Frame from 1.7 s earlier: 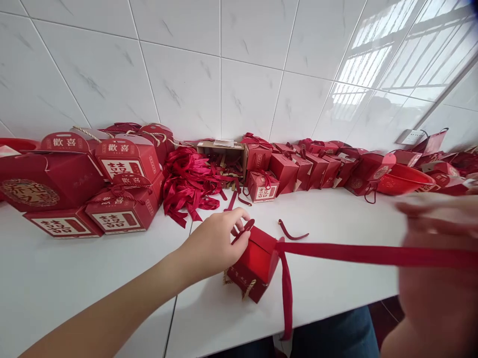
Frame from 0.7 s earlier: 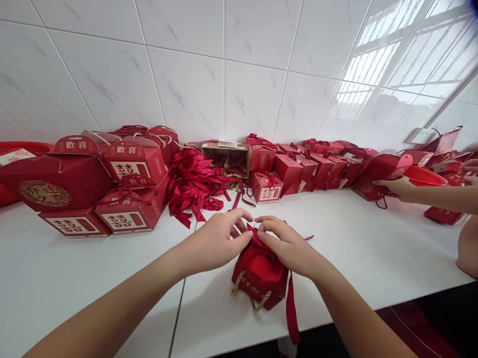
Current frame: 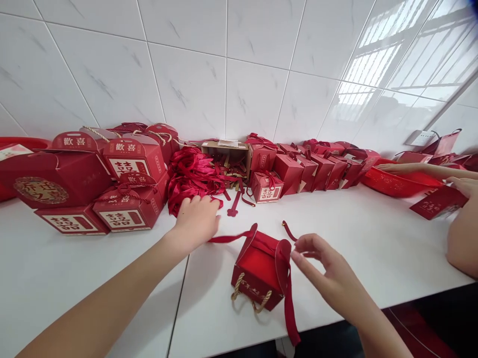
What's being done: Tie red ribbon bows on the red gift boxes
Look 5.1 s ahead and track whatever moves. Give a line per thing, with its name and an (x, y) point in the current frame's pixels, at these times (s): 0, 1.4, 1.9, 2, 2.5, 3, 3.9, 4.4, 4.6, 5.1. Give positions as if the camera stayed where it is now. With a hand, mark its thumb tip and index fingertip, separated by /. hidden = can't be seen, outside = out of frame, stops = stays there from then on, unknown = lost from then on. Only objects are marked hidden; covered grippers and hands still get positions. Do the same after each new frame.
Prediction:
small red gift box with gold rope handles: (261, 271) (263, 270) (275, 278) (276, 278) (277, 278) (261, 270) (268, 271) stops
red satin ribbon: (263, 246) (282, 250) (282, 255) (282, 258) (276, 262) (264, 255) (267, 243) (275, 243) (274, 243) (284, 246)
left hand: (220, 220)/(219, 220) (246, 237)/(241, 250) (239, 278)/(235, 277) (233, 280)/(232, 282) (219, 271)/(229, 283) (219, 259)/(223, 262) (234, 258)/(235, 244) (238, 186)/(244, 190) (240, 179)/(248, 185) (282, 151)/(279, 156)
right hand: (292, 253)/(295, 251) (299, 245)/(304, 254) (295, 237)/(306, 251) (293, 242)/(309, 259) (291, 246)/(298, 269) (289, 248)/(296, 270) (295, 267)/(292, 267) (354, 227)/(338, 223) (353, 206)/(344, 196) (348, 156)/(337, 150)

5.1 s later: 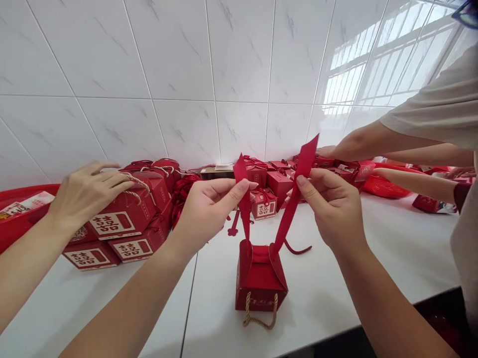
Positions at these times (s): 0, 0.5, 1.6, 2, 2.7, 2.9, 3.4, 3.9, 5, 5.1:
small red gift box with gold rope handles: (261, 279) (261, 279) (261, 279) (261, 279) (261, 279) (260, 278) (261, 278) (262, 279) (264, 290) (265, 285)
red satin ribbon: (261, 253) (260, 257) (261, 189) (264, 212) (264, 240) (258, 262) (259, 261) (259, 265) (262, 275) (263, 274)
left hand: (251, 182)/(254, 183) (241, 184)/(241, 180) (257, 188)/(236, 157) (263, 217)/(250, 176) (222, 233)/(212, 194) (185, 264)/(191, 239) (241, 264)/(233, 256) (250, 270)/(233, 277) (234, 293)/(234, 300) (234, 294)/(235, 297)
right hand: (299, 179)/(294, 175) (291, 186)/(287, 182) (273, 191)/(270, 187) (268, 205)/(259, 215) (313, 229)/(304, 222) (332, 252)/(327, 251) (283, 255)/(285, 259) (276, 258)/(295, 274) (286, 252)/(298, 268) (286, 252)/(298, 269)

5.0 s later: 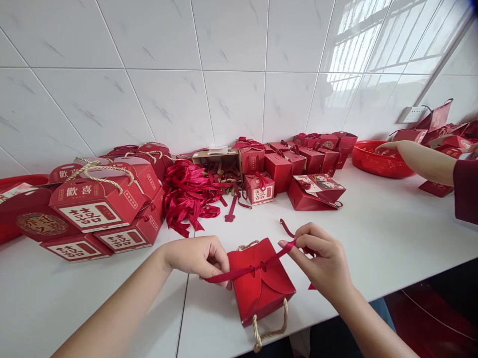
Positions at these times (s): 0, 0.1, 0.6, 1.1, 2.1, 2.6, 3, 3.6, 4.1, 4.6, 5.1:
small red gift box with gold rope handles: (260, 282) (261, 278) (259, 265) (260, 264) (259, 273) (260, 270) (258, 269) (258, 267) (264, 267) stops
red satin ribbon: (258, 266) (259, 266) (260, 249) (261, 245) (263, 254) (260, 250) (257, 250) (256, 251) (262, 251) (264, 250) (267, 251)
left hand: (227, 287)/(228, 293) (227, 288)/(229, 290) (258, 250)/(260, 262) (249, 250)/(264, 251) (253, 254)/(265, 264) (247, 248)/(256, 254) (244, 247)/(245, 254) (245, 244)/(232, 255) (251, 245)/(236, 253) (252, 244)/(236, 249) (254, 244)/(238, 248)
right hand: (285, 241)/(298, 258) (285, 242)/(297, 259) (257, 253)/(268, 266) (257, 248)/(260, 253) (271, 268)/(272, 264) (272, 261)/(271, 263) (282, 251)/(282, 254) (286, 252)/(292, 257) (298, 257)/(304, 263) (300, 259)/(306, 263) (303, 261)/(307, 264)

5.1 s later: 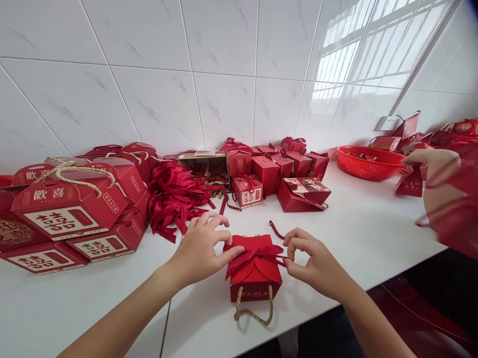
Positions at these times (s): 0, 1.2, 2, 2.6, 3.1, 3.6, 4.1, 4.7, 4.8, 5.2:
small red gift box with gold rope handles: (254, 270) (257, 268) (234, 188) (251, 175) (249, 175) stops
red satin ribbon: (255, 254) (256, 250) (235, 169) (254, 158) (250, 158) (246, 158) stops
red satin ribbon: hidden hidden hidden hidden hidden hidden (188, 218) (230, 250) (231, 252) (224, 258)
left hand: (242, 247)/(226, 252) (238, 245)/(232, 248) (233, 195)/(211, 173) (248, 169)/(233, 153) unknown
right hand: (290, 262)/(294, 265) (287, 255)/(291, 259) (310, 258)/(309, 266) (310, 257)/(310, 267) (310, 256)/(311, 267) (306, 259)/(308, 269) (306, 260)/(308, 269) (257, 288)/(248, 271) (257, 290)/(247, 269) (255, 293)/(248, 300)

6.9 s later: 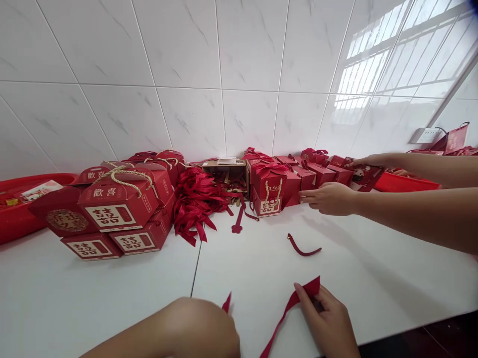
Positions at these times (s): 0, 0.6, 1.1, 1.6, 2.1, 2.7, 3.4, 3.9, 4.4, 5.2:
red satin ribbon: (280, 323) (262, 296) (273, 282) (279, 324) hidden hidden hidden hidden (312, 326) (306, 306)
red gift box with double-happiness label and rounded flaps: (122, 200) (122, 200) (122, 200) (122, 200) (103, 206) (84, 220) (218, 239) (252, 258) (252, 257) (264, 285)
looped red satin ribbon: hidden (219, 255) (225, 253) (211, 240) (207, 244) stops
right hand: (297, 285)/(303, 309) (298, 285)/(302, 307) (312, 291)/(308, 301) (306, 146)/(298, 158) (298, 156)/(292, 173) (306, 169)/(306, 187) (298, 174)/(301, 191) (346, 171)/(341, 194) (307, 300)/(296, 306) (300, 267)/(290, 248)

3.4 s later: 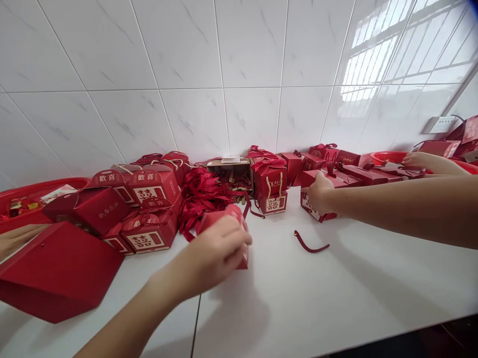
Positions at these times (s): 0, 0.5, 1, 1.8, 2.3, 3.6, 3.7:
red satin ribbon: hidden hidden (322, 322) (316, 302) (349, 304) (323, 315) (323, 315)
red gift box with double-happiness label and rounded flaps: (226, 237) (260, 255) (260, 254) (272, 281) (272, 279) (272, 275) (272, 275)
left hand: (238, 247)/(246, 253) (260, 288)/(269, 288) (256, 243)/(264, 225) (265, 272)/(280, 249) (264, 270)/(278, 247) (271, 261)/(282, 258) (272, 261)/(282, 258)
right hand: (304, 170)/(307, 187) (354, 165)/(349, 189) (316, 296)/(305, 301) (308, 263)/(297, 245) (361, 261)/(353, 255) (297, 265)/(301, 294) (296, 264)/(299, 293)

